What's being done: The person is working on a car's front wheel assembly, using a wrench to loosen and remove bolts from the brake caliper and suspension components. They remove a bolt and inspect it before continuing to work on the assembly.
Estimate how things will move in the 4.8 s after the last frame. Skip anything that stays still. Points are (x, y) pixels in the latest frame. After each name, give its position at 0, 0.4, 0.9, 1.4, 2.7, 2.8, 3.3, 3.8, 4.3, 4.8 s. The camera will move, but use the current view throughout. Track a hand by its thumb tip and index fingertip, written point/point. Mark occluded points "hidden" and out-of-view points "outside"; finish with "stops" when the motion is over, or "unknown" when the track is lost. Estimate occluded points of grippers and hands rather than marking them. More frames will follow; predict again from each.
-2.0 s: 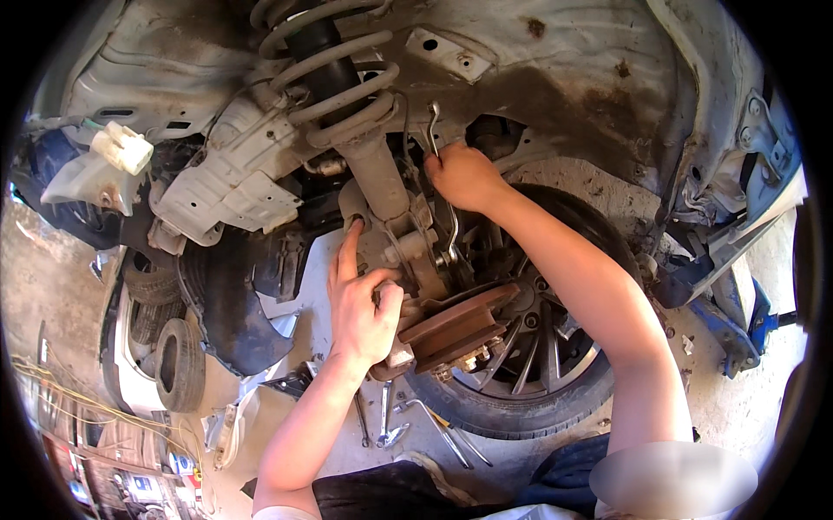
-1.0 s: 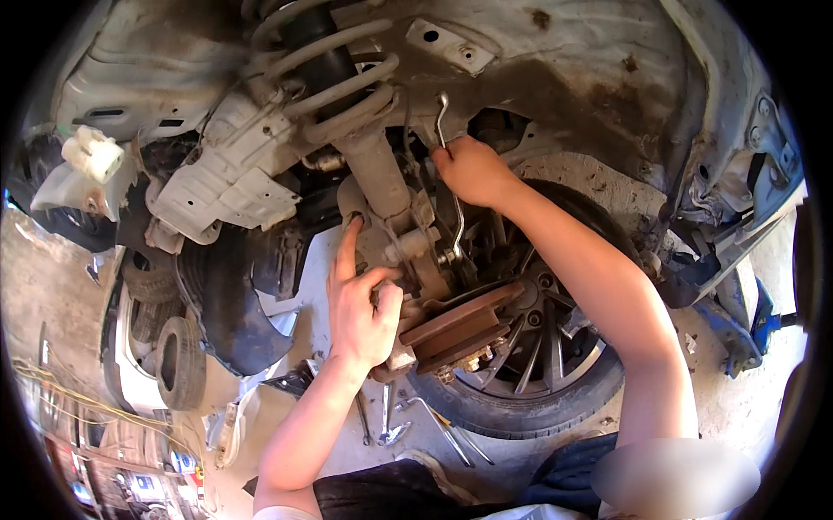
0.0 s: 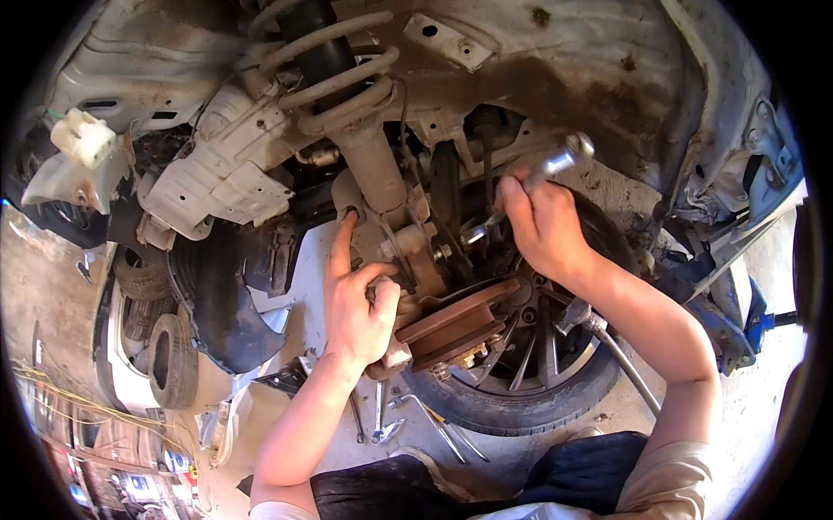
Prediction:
silver offset ring wrench: (517, 195) (444, 181) (529, 271) (448, 176) (446, 179) (442, 176) (520, 220) (447, 181) (507, 232) (476, 175)
right hand: (503, 189)/(508, 199) (424, 143)/(440, 164) (514, 265)/(518, 260) (428, 140)/(442, 160) (424, 145)/(440, 157) (421, 146)/(435, 158) (509, 211)/(511, 214) (429, 146)/(445, 164) (483, 241)/(491, 237) (463, 146)/(471, 172)

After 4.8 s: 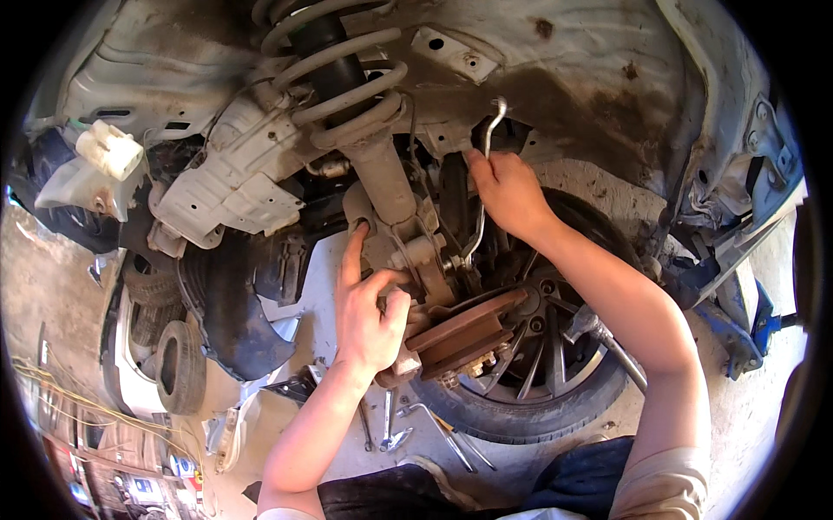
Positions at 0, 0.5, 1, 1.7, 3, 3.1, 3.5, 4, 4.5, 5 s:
silver offset ring wrench: (484, 186) (461, 187) (552, 199) (533, 378) stops
strut bolt with nut: (453, 264) (448, 263) (450, 261) (450, 261) (429, 241) (428, 241) (442, 245) (445, 252) stops
right hand: (472, 157)/(480, 183) (447, 156)/(461, 171) (547, 166)/(551, 193) (514, 371)/(534, 384) (445, 276)/(452, 261) (447, 276)/(451, 259) (452, 279)/(461, 263) (460, 279)/(467, 262) (459, 280)/(467, 261) (456, 277)/(464, 254)

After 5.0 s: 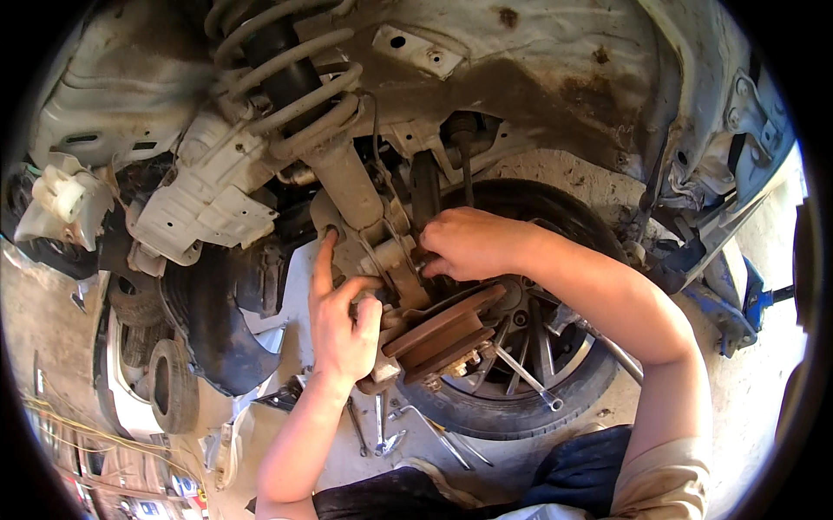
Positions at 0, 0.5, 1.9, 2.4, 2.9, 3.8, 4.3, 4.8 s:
right hand: (433, 278)/(439, 254) (429, 277)/(437, 254) (426, 277)/(435, 260) (429, 280)/(437, 264) (431, 277)/(435, 258) (425, 279)/(438, 263) (524, 322)/(529, 315) (532, 374)/(555, 370)

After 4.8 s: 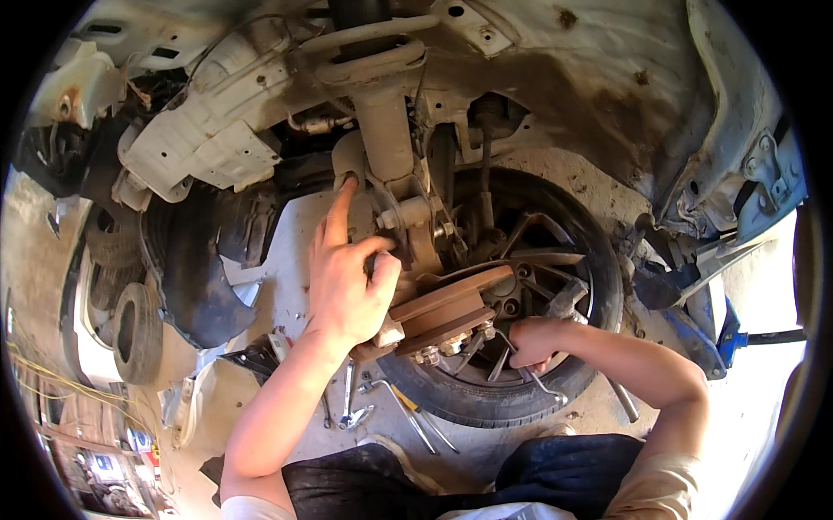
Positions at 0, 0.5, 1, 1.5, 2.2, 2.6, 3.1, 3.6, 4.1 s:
silver offset ring wrench: (523, 364) (586, 191) (467, 157) (448, 151) (475, 159) (520, 226) (538, 195) (457, 159) (441, 159)
right hand: (516, 364)/(538, 364) (583, 172)/(583, 192) (455, 125)/(462, 147) (437, 125)/(449, 138) (452, 128)/(465, 161) (504, 227)/(499, 224) (539, 176)/(529, 194) (442, 117)/(453, 141) (426, 125)/(442, 145)

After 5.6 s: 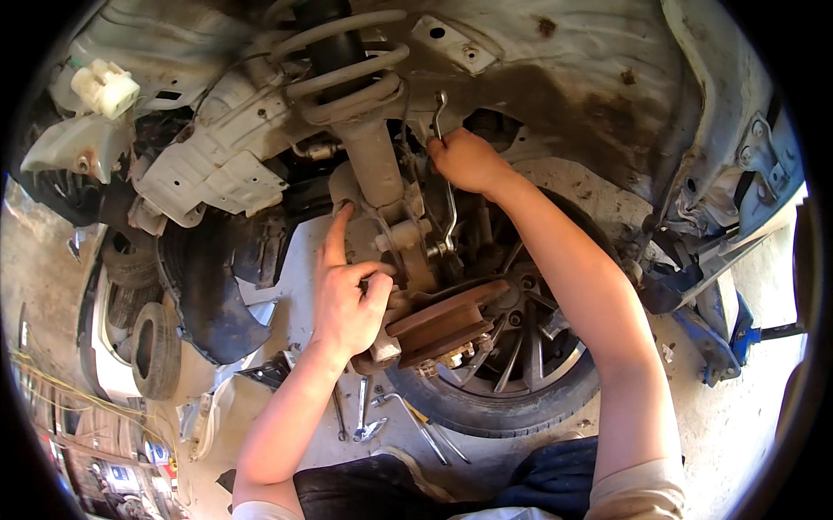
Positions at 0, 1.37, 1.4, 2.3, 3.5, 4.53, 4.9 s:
silver offset ring wrench: (445, 177) (450, 173) (450, 173) (499, 257) (491, 215) (446, 177) (513, 275)
right hand: (431, 139)/(444, 161) (438, 138)/(446, 160) (437, 137)/(446, 160) (491, 255)/(490, 243) (478, 216)/(479, 218) (431, 137)/(440, 156) (508, 273)/(508, 268)

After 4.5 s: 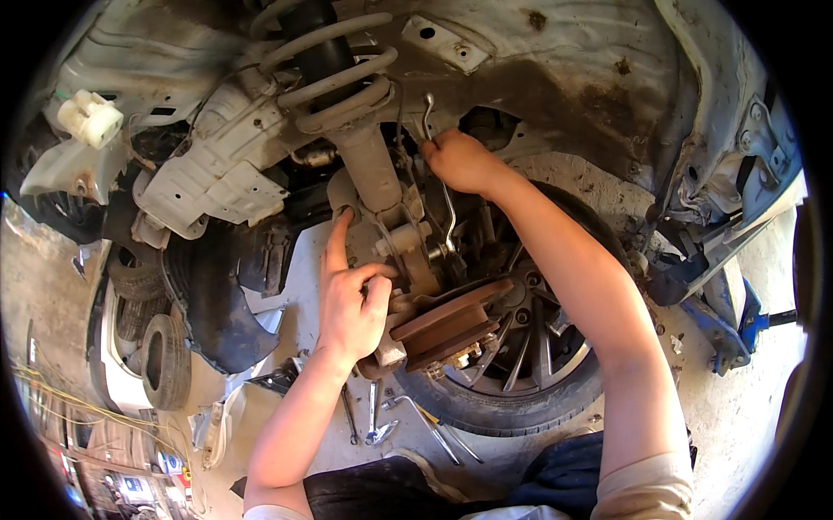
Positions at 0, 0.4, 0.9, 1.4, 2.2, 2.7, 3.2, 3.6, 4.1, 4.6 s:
silver offset ring wrench: (441, 179) (513, 275) (453, 172) (508, 277) (443, 179) (498, 210) (550, 250) (457, 171) (476, 189) (490, 178)
right hand: (424, 140)/(435, 158) (507, 273)/(507, 269) (442, 140)/(452, 166) (498, 269)/(498, 266) (427, 141)/(440, 161) (482, 194)/(483, 201) (535, 253)/(531, 251) (443, 141)/(456, 165) (454, 192)/(464, 197) (480, 154)/(482, 181)

